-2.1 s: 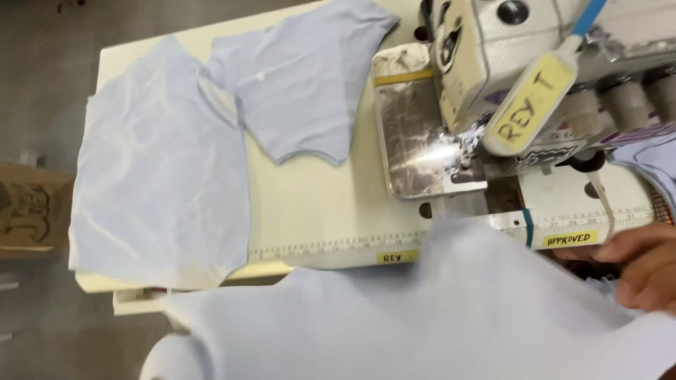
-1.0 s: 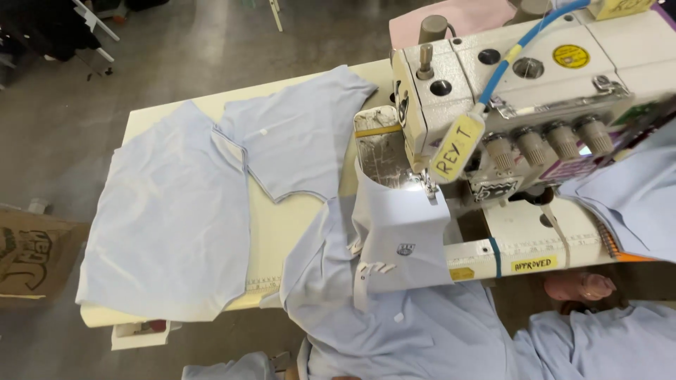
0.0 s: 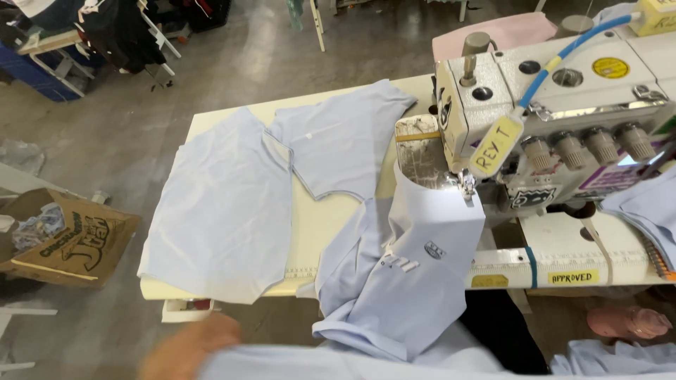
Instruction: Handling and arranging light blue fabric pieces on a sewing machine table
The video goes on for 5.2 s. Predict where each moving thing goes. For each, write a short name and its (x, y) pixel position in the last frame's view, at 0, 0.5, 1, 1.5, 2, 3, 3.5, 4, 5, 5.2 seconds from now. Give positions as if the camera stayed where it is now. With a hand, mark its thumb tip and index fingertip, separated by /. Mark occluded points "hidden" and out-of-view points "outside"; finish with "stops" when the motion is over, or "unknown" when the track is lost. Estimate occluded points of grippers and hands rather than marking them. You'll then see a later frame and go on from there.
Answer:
light blue printed shirt: (396, 290) (378, 241) (385, 226) (383, 199) (375, 219) (392, 222) (392, 217) (390, 228) (392, 222) (394, 222)
left hand: (236, 351)/(243, 333) (422, 220)/(426, 200) (440, 219)/(433, 219) (447, 201)/(432, 200) (446, 206)/(443, 209) (432, 154)/(432, 142) (453, 279)/(447, 263) (386, 210)/(387, 207) (519, 294)/(484, 301) (517, 276)/(484, 285)
right hand: (594, 341)/(602, 337) (489, 272)/(482, 272) (456, 285)/(459, 288) (473, 249)/(470, 249) (468, 296)/(478, 285) (463, 241)/(482, 233) (467, 274)/(442, 262) (451, 261)/(442, 257) (451, 270)/(444, 262) (453, 263)/(443, 253)

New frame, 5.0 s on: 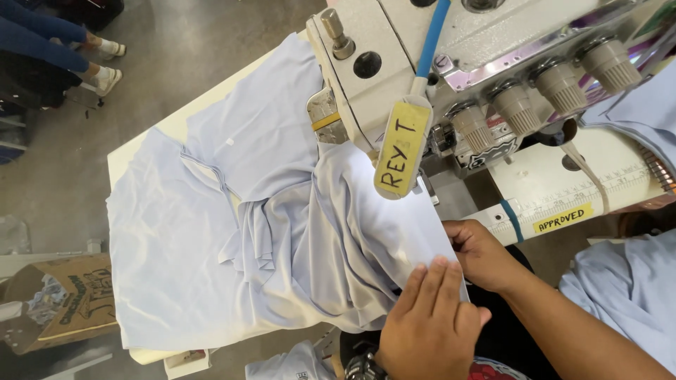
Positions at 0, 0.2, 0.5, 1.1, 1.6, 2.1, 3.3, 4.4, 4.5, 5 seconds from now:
light blue printed shirt: (338, 237) (340, 237) (336, 222) (338, 223) (341, 226) (339, 231) (309, 233) (349, 243) (346, 243) (395, 271)
left hand: (495, 309)/(458, 317) (486, 294)/(454, 299) (459, 272)/(441, 277) (433, 269)/(439, 260) (452, 281)/(452, 270) (435, 279)/(443, 268) (357, 166)/(369, 152) (281, 185)/(270, 172) (274, 185)/(265, 185) (315, 270)/(302, 250)
right hand: (426, 259)/(416, 252) (426, 249)/(412, 240) (424, 234)/(412, 230) (445, 253)/(439, 253) (462, 269)/(446, 258) (461, 269)/(450, 252) (432, 218)/(430, 230) (485, 201)/(489, 193) (481, 218)/(491, 199) (479, 262)/(474, 264)

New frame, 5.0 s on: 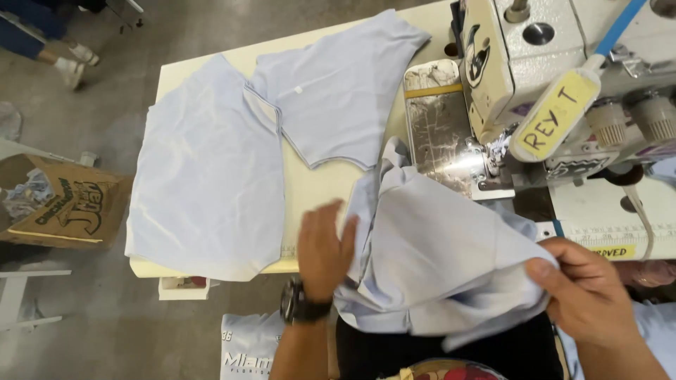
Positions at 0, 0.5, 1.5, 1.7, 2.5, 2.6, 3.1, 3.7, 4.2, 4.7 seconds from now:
light blue printed shirt: (438, 253) (445, 270) (507, 327) (488, 272) (456, 260) (454, 255) (446, 255) (494, 310) (464, 318) (455, 251)
left hand: (363, 229)/(349, 209) (359, 238)/(374, 250) (525, 337)/(492, 322) (397, 221)/(410, 221) (431, 113)/(422, 121) (449, 156)/(446, 134) (466, 210)/(440, 163) outside (435, 346)/(432, 349) (451, 272)/(460, 266)
right hand: (532, 264)/(524, 265) (532, 320)/(548, 274) (556, 344)/(519, 316) (600, 223)/(574, 226) (546, 223)/(544, 230) (523, 201)/(533, 220) (520, 250)/(524, 219) (619, 360)/(579, 316) (483, 346)/(481, 289) (499, 278)/(492, 282)

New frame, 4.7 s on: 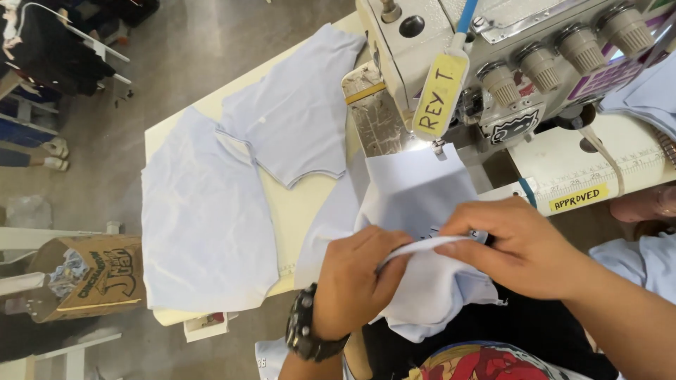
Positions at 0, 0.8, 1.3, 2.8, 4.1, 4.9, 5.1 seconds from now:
light blue printed shirt: (401, 232) (422, 231) (407, 216) (412, 223) (420, 216) (421, 221) (421, 223)
left hand: (401, 253)/(411, 246) (399, 231)/(402, 224) (439, 229)/(420, 248) (396, 243)/(412, 235) (422, 171)/(417, 171) (414, 175)/(415, 180) (412, 169)/(408, 183)
right hand: (443, 248)/(442, 253) (525, 247)/(519, 241) (455, 252)/(443, 238) (452, 265)/(456, 253) (470, 207)/(482, 212) (476, 223)/(487, 214) (476, 217)/(481, 207)

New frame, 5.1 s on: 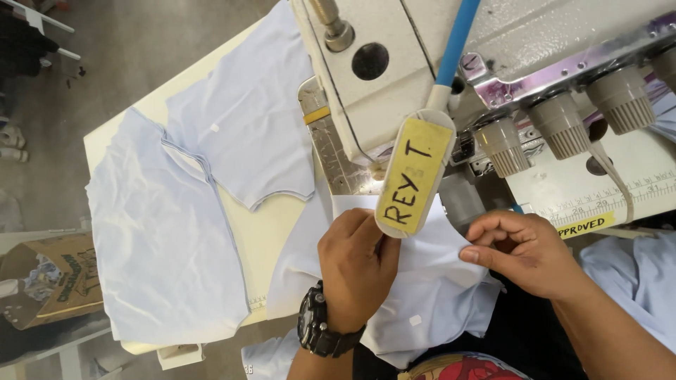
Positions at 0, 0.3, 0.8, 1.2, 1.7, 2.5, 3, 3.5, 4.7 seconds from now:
light blue printed shirt: (401, 274) (394, 276) (390, 286) (385, 264) (376, 239) (325, 229) (318, 236) (318, 248) (349, 248)
left hand: (388, 220)/(382, 239) (380, 212)/(376, 227) (411, 233)/(390, 210) (428, 249)/(384, 204) (380, 273)/(335, 245) (397, 286)/(373, 263) (438, 289)/(409, 286) (392, 296)/(394, 284) (520, 346)/(475, 351)
right hand: (464, 256)/(470, 243) (460, 239)/(464, 228) (464, 249)/(464, 231) (456, 254)/(459, 237) (430, 237)/(448, 234) (424, 248)/(441, 254) (415, 251)/(414, 230) (422, 267)/(438, 267) (444, 282)/(436, 284)

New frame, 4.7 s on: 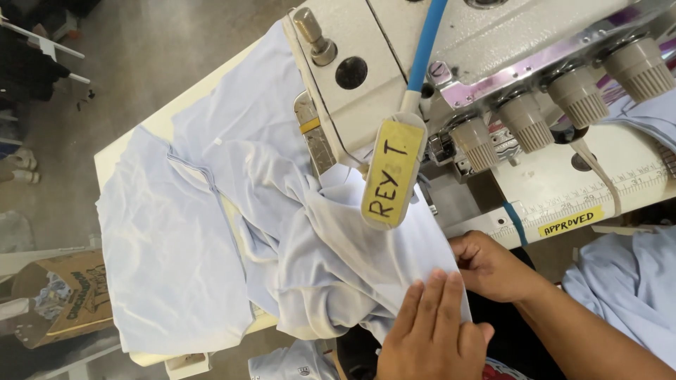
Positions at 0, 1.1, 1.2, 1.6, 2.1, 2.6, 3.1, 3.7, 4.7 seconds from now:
light blue printed shirt: (343, 248) (329, 240) (340, 239) (339, 243) (343, 234) (339, 238) (305, 219) (302, 215) outside
left hand: (500, 330)/(462, 339) (428, 285)/(429, 284) (447, 296)/(451, 286) (451, 299)/(452, 291) (432, 291)/(419, 270) (426, 302)/(434, 286) (385, 227)/(389, 219) (358, 161)/(362, 135) outside
right hand: (435, 278)/(429, 281) (438, 277)/(434, 275) (447, 281)/(441, 281) (459, 285)/(445, 273) (455, 279)/(453, 270) (459, 283)/(452, 264) (437, 210)/(454, 202) (441, 229)/(453, 229) outside/(669, 317)

